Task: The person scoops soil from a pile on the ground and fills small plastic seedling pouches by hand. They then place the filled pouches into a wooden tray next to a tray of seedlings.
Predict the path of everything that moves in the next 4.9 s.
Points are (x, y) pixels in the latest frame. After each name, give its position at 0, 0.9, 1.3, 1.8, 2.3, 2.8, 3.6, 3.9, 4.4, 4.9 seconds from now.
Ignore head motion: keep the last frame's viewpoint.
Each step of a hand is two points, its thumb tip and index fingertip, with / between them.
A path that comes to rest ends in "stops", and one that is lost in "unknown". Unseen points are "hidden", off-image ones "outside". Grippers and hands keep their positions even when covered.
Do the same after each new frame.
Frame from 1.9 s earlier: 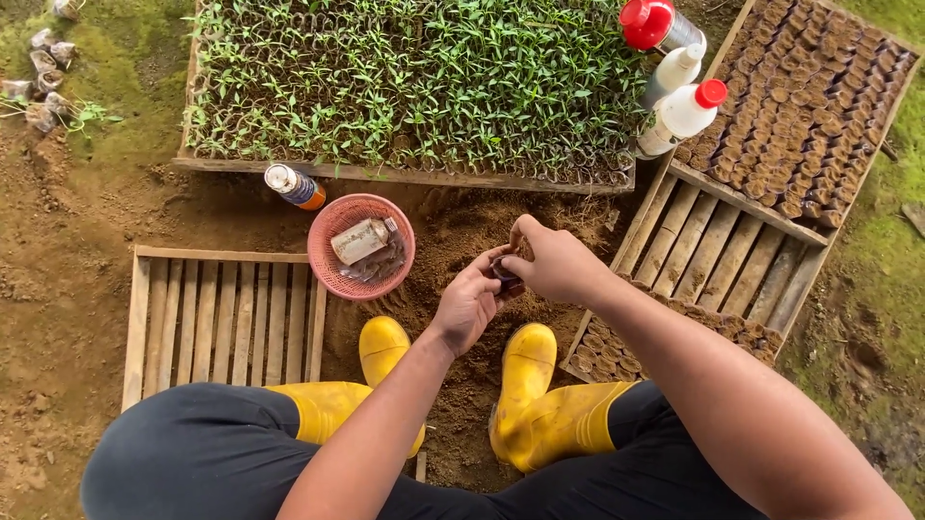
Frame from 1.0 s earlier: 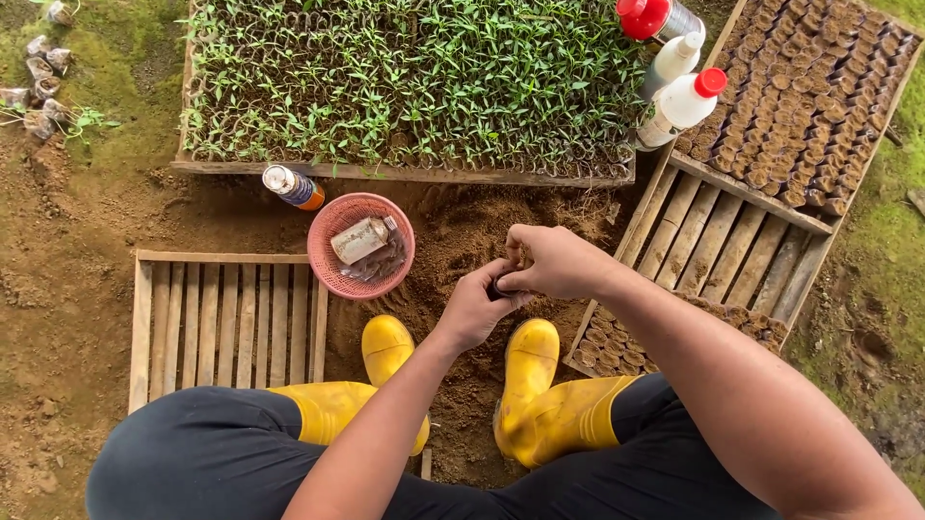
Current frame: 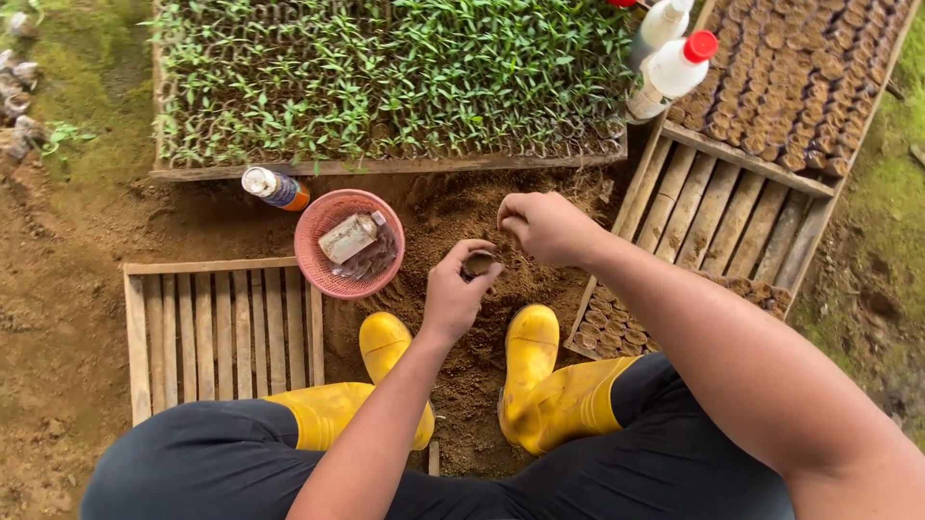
small soil-filled plastic pouch: (478, 266) (468, 243) (475, 244) (480, 258) (483, 256) (481, 264) (484, 266) (481, 264) (477, 259) (473, 258)
left hand: (497, 267)/(494, 249) (489, 253)/(482, 219) (496, 256)/(488, 223) (499, 272)/(494, 235) (495, 270)/(498, 235) (497, 275)/(501, 238) (508, 277)/(512, 237) (512, 273)/(506, 246) (511, 267)/(495, 241) (511, 272)/(496, 238)
right hand: (503, 227)/(504, 234) (484, 269)/(476, 257) (493, 255)/(493, 245) (516, 254)/(509, 245) (511, 242)/(495, 245) (499, 254)/(480, 264) (484, 257)/(489, 231) (482, 261)/(479, 232) (478, 254)/(475, 226) (475, 259)/(473, 221)

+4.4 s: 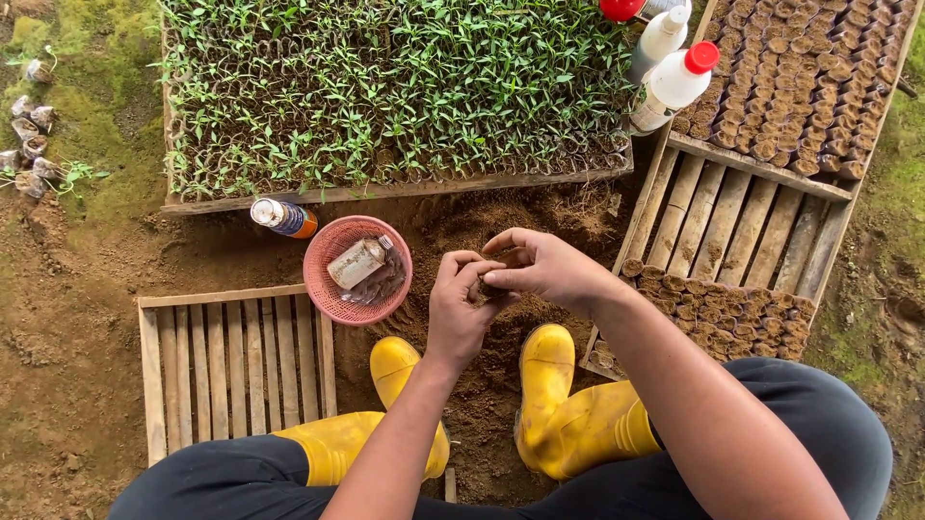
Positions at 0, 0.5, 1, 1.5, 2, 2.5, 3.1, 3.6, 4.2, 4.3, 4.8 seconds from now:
small soil-filled plastic pouch: (484, 286) (480, 285) (479, 286) (479, 286) (482, 282) (471, 271) (480, 265) (485, 272) (484, 274) (487, 274) (495, 273)
left hand: (518, 292)/(502, 266) (519, 298)/(503, 263) (517, 296)/(503, 266) (511, 295)/(502, 263) (508, 286)/(499, 261) (497, 275)/(486, 246) (487, 281)/(486, 242) (477, 292)/(492, 248) (487, 284)/(497, 247) (489, 283)/(498, 247) (495, 282)/(507, 244)
right hand: (485, 282)/(480, 252) (481, 288)/(478, 248) (480, 281)/(475, 245) (480, 290)/(472, 246) (478, 278)/(478, 247) (511, 267)/(507, 265) (506, 300)/(501, 298) (514, 274)/(509, 266) (508, 267)/(488, 268) (511, 264)/(493, 264) (496, 253)/(500, 236)

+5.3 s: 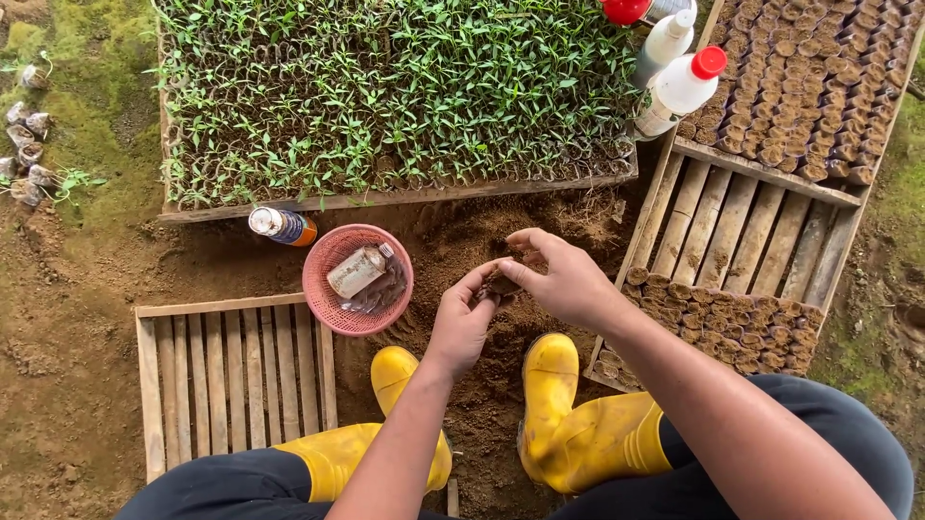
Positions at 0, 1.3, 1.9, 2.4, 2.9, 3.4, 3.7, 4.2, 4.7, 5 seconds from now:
left hand: (499, 296)/(509, 257) (520, 303)/(514, 270) (524, 310)/(519, 273) (520, 306)/(510, 271) (522, 307)/(510, 275) (519, 312)/(516, 277) (518, 305)/(514, 276) stops
right hand: (503, 263)/(507, 243) (488, 290)/(484, 257) (486, 299)/(481, 257) (491, 280)/(484, 258) (501, 276)/(489, 259) (490, 309)/(485, 257) (493, 307)/(486, 261) (496, 276)/(493, 253) (496, 297)/(488, 253) (495, 289)/(490, 254)

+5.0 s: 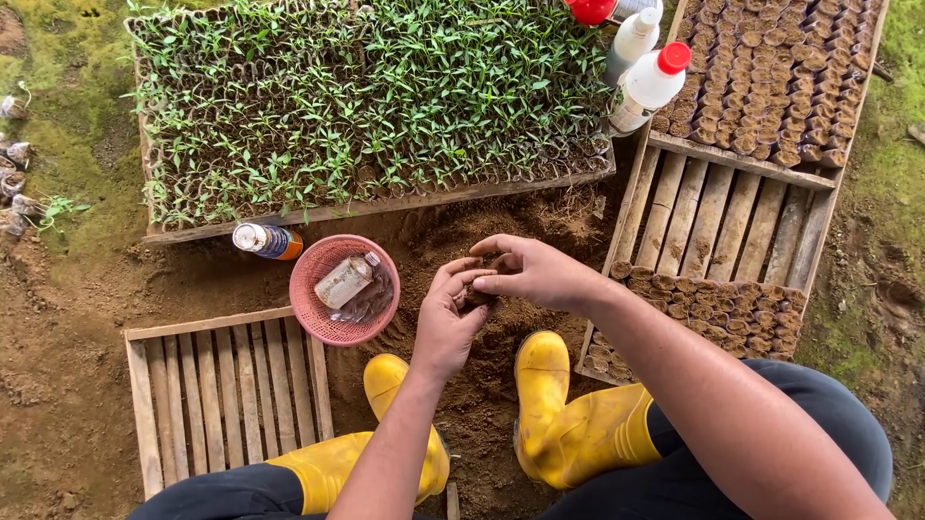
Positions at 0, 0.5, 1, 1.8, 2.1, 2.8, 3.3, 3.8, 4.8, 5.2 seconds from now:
small soil-filled plastic pouch: (480, 289) (485, 285) (474, 293) (476, 294) (477, 294) (474, 295) (474, 296) (470, 292) (537, 264) (615, 230)
left hand: (501, 301)/(490, 271) (499, 296)/(460, 247) (497, 301)/(490, 280) (500, 301)/(491, 279) (500, 300)/(488, 277) (498, 299)/(487, 275) (498, 300)/(491, 276) (493, 297)/(480, 273) (554, 281)/(536, 244) (623, 256)/(605, 214)
right hand: (475, 289)/(469, 255) (476, 286)/(477, 241) (479, 290)/(471, 250) (469, 295)/(464, 256) (472, 293)/(465, 254) (470, 287)/(465, 257) (465, 298)/(459, 259) (491, 274)/(482, 275) (561, 247)/(557, 255) (654, 217)/(652, 217)

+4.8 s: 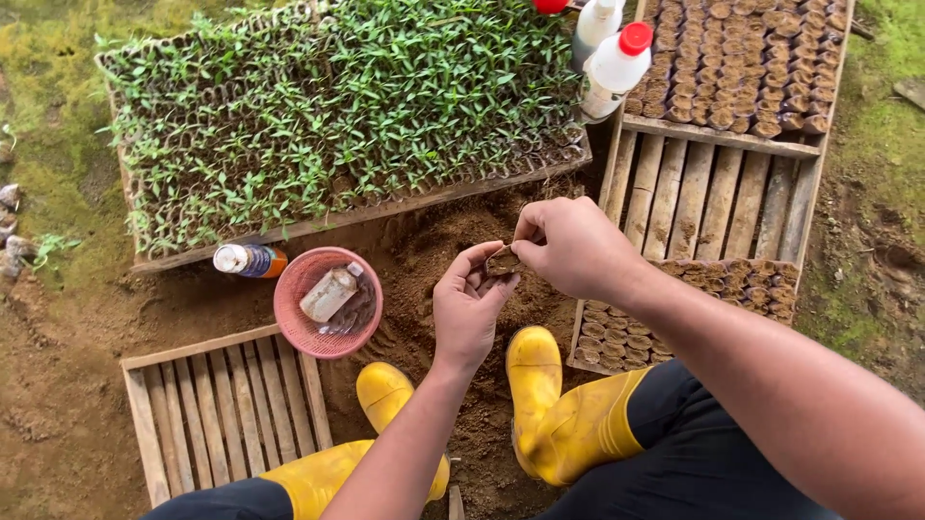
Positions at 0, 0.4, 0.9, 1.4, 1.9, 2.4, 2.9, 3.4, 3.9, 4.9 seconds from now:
small soil-filled plastic pouch: (500, 263) (583, 221) (627, 236) (611, 242) (613, 237) (611, 231) hidden hidden hidden hidden
left hand: (520, 278)/(500, 242) (594, 246)/(574, 206) (603, 276)/(593, 251) (600, 274)/(594, 255) (592, 277)/(589, 262) (555, 269)/(556, 259) (389, 294)/(391, 277) (306, 297)/(311, 285) (283, 314)/(289, 300) (358, 319)/(360, 289)
right hand: (521, 244)/(518, 252) (620, 205)/(618, 204) (636, 236)/(634, 237) (621, 242)/(619, 240) (624, 235)/(611, 229) (611, 222)/(599, 216) (424, 253)/(426, 248) (353, 288)/(347, 286) (337, 324)/(340, 327) (375, 318)/(370, 314)

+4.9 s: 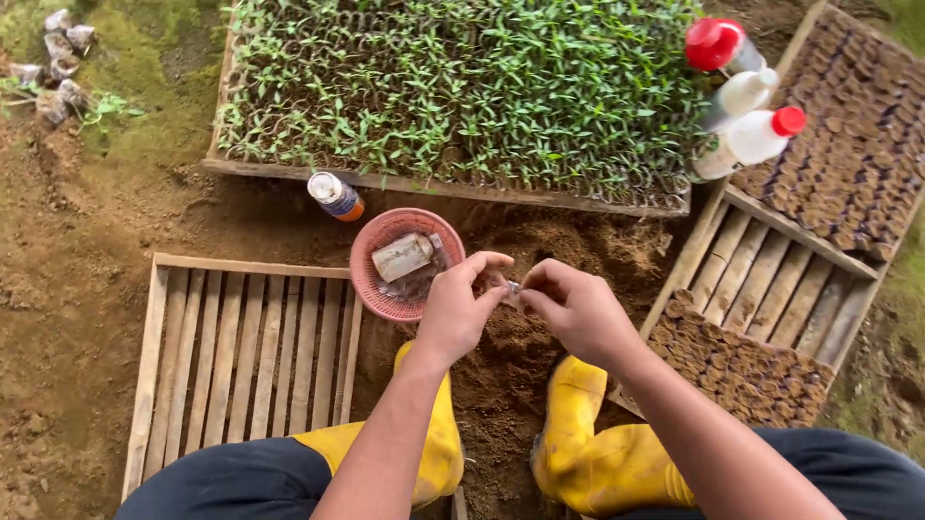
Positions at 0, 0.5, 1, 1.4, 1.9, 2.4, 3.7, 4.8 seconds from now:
empty clear plastic pouch: (504, 287) (579, 298) (604, 272) (603, 266) (609, 273) (607, 281) (595, 280) (607, 278)
left hand: (503, 292)/(514, 263) (582, 318)/(570, 267) (609, 280)/(622, 246) (593, 273)/(597, 259) (607, 278)/(590, 270) (608, 283)/(594, 285) (589, 286)/(579, 282) (604, 275)/(606, 276)
right hand: (527, 297)/(520, 291) (598, 320)/(591, 313) (617, 295)/(607, 287) (610, 287)/(607, 282) (623, 292)/(616, 292) (608, 293)/(605, 290) (603, 295)/(602, 296) (608, 292)/(596, 266)

